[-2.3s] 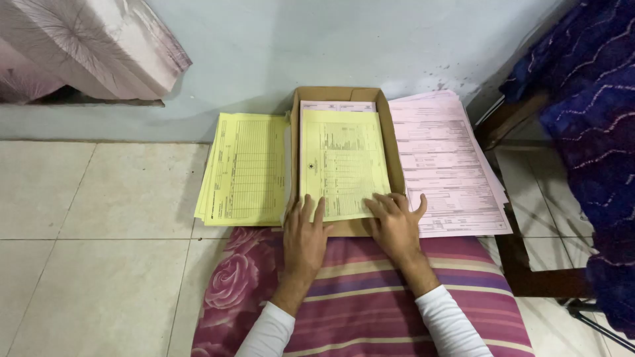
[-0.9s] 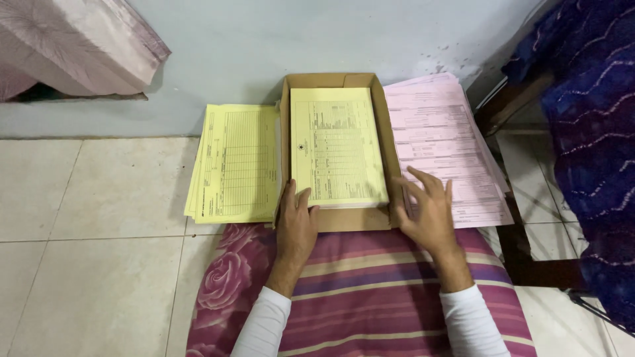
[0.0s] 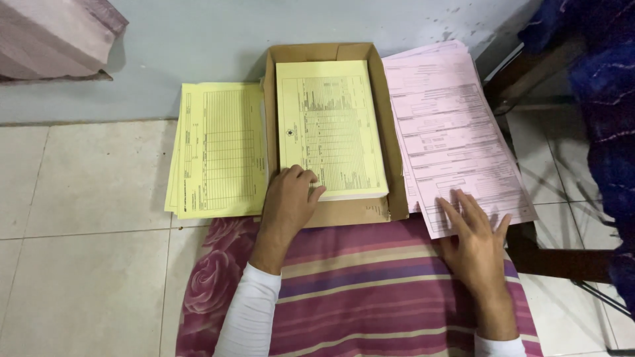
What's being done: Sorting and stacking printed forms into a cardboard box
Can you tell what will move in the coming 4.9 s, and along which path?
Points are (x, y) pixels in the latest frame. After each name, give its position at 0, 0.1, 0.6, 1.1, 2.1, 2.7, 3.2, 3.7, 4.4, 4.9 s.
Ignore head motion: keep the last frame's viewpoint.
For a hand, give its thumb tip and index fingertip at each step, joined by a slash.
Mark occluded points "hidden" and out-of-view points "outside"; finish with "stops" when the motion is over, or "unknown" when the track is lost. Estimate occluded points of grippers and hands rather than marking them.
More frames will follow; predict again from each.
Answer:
pink printed form: (461, 159) (458, 152) (398, 156) (307, 131) (320, 133) (319, 130) (320, 125) stops
left hand: (322, 189)/(313, 185) (323, 182)/(313, 175) (359, 235)/(345, 147) (283, 139)/(282, 135) (328, 202)/(307, 159) (320, 198)/(303, 155) (310, 189)/(301, 151) (260, 163)/(253, 139) (265, 188)/(233, 153) (209, 188)/(221, 154)
right hand: (444, 235)/(439, 200) (454, 228)/(444, 201) (399, 153)/(414, 143) (330, 125)/(336, 92) (343, 172)/(342, 144) (349, 194)/(340, 155) (352, 193)/(344, 153) (353, 191)/(344, 160) (358, 189)/(349, 160) (359, 189)/(350, 161)

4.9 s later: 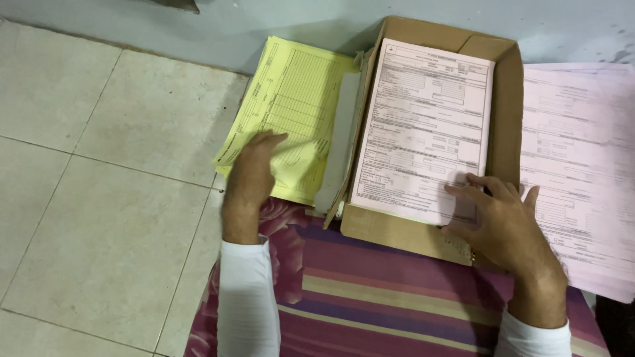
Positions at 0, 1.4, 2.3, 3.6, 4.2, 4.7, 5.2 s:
yellow lined form: (286, 119) (424, 141) (435, 135) (438, 128) stops
pink printed form: (580, 169) (580, 169) (580, 169) (579, 175) (584, 190) (501, 205) (410, 148)
left hand: (259, 172)/(285, 134) (413, 217)/(422, 212) (387, 227)/(387, 178) (393, 217)/(386, 176) (395, 215)/(385, 175) (453, 283)/(433, 193) (403, 192)/(345, 125)
right hand: (449, 232)/(449, 191) (482, 234)/(469, 185) (456, 250)/(466, 197) (526, 253)/(566, 187) (616, 255)/(630, 263) (534, 234)/(519, 226) (450, 251)/(464, 185)

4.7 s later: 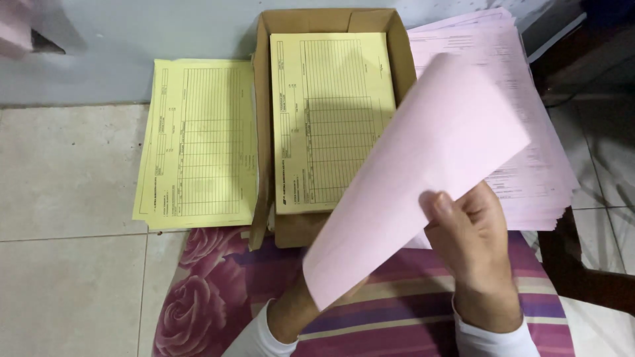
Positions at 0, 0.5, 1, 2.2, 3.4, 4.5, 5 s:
pink printed form: (417, 174) (323, 141) (315, 151) (336, 130) (336, 123) stops
left hand: (387, 265)/(346, 184) (318, 191)/(241, 139) (300, 178)/(258, 133) (336, 227)/(320, 167) (236, 175)/(213, 139) (226, 201)/(165, 164) (205, 218)/(196, 143)
right hand: (435, 201)/(422, 196) (384, 231)/(379, 163) (389, 258)/(361, 179) (382, 227)/(375, 163) (394, 212)/(381, 169) stops

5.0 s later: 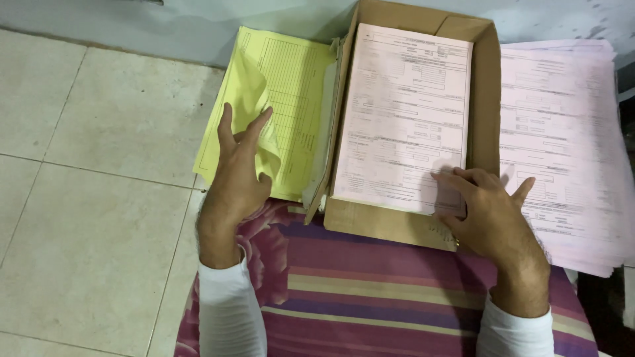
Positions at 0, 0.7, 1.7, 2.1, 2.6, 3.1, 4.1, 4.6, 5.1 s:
yellow lined form: (273, 114) (274, 111) (319, 76) (384, 105) (400, 116) (405, 120) (411, 119) stops
pink printed form: (558, 144) (558, 144) (558, 144) (558, 144) (558, 144) (558, 144) (558, 144) (573, 146) (566, 144)
left hand: (259, 183)/(268, 110) (239, 150)/(206, 124) (241, 127)/(229, 104) (351, 170)/(351, 136) (363, 185)/(355, 140) (369, 191)/(361, 135) (369, 206)/(367, 169) stops
right hand: (441, 221)/(438, 176) (441, 220)/(438, 177) (443, 221)/(442, 182) (444, 221)/(444, 182) (439, 223)/(468, 139) (433, 228)/(437, 162) (477, 208)/(490, 166) (499, 237)/(540, 162) (608, 236)/(586, 211)

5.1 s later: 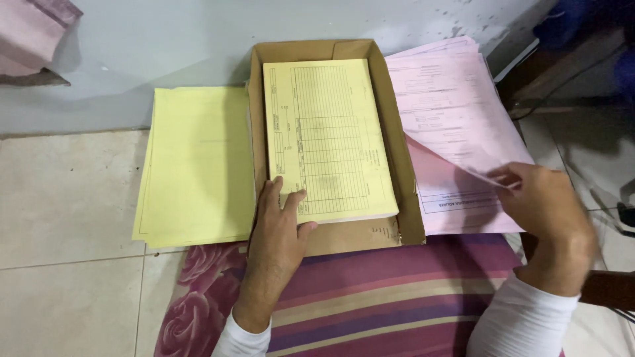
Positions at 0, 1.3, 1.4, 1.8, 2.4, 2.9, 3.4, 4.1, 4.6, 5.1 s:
pink printed form: (456, 129) (309, 193) (304, 179) (335, 170) (327, 163) (319, 149) (320, 140) (354, 125) stops
plain yellow sheet: (198, 164) (198, 164) (198, 164) (198, 164) (198, 164) (198, 164) (198, 164) (198, 164) (187, 169) (256, 132)
left hand: (313, 223)/(302, 193) (282, 188)/(280, 173) (276, 183)/(257, 155) (336, 260)/(297, 179) (314, 259)/(306, 191) (323, 235)/(293, 187) (321, 224)/(299, 172) (205, 197)/(157, 186) (188, 224)/(145, 178) (322, 200)/(322, 193)
right hand: (506, 196)/(487, 179) (372, 183)/(382, 134) (375, 178)/(388, 138) (397, 160)/(400, 138) (357, 183)/(357, 145) (353, 219)/(351, 157) (360, 232)/(350, 163) (362, 224)/(348, 177) (360, 226)/(348, 181) (356, 222)/(354, 163)

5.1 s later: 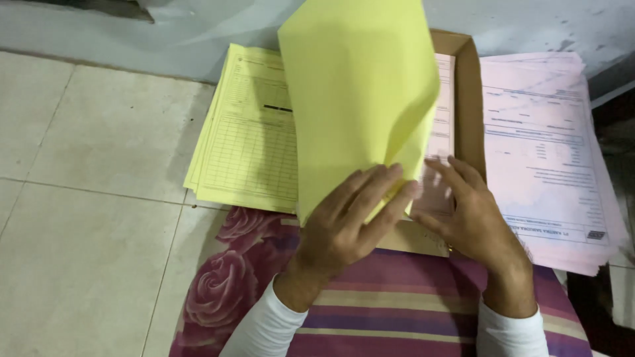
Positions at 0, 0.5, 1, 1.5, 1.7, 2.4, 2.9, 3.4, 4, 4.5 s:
plain yellow sheet: (357, 104) (371, 126) (384, 135) (404, 137) (401, 136) (402, 133) stops
left hand: (398, 189)/(411, 182) (384, 207)/(414, 175) (400, 221)/(439, 206) (393, 224)/(382, 167) (392, 231)/(377, 166) (383, 222)/(372, 163) (379, 217)/(374, 164) (380, 215)/(369, 168) stops
right hand: (415, 220)/(428, 159) (454, 190)/(458, 159) (452, 228)/(431, 194) (461, 228)/(448, 204) (437, 237)/(437, 196) (429, 232)/(431, 181) (434, 229)/(430, 180) (520, 218)/(524, 178) (491, 231)/(522, 176) (568, 244)/(559, 186)

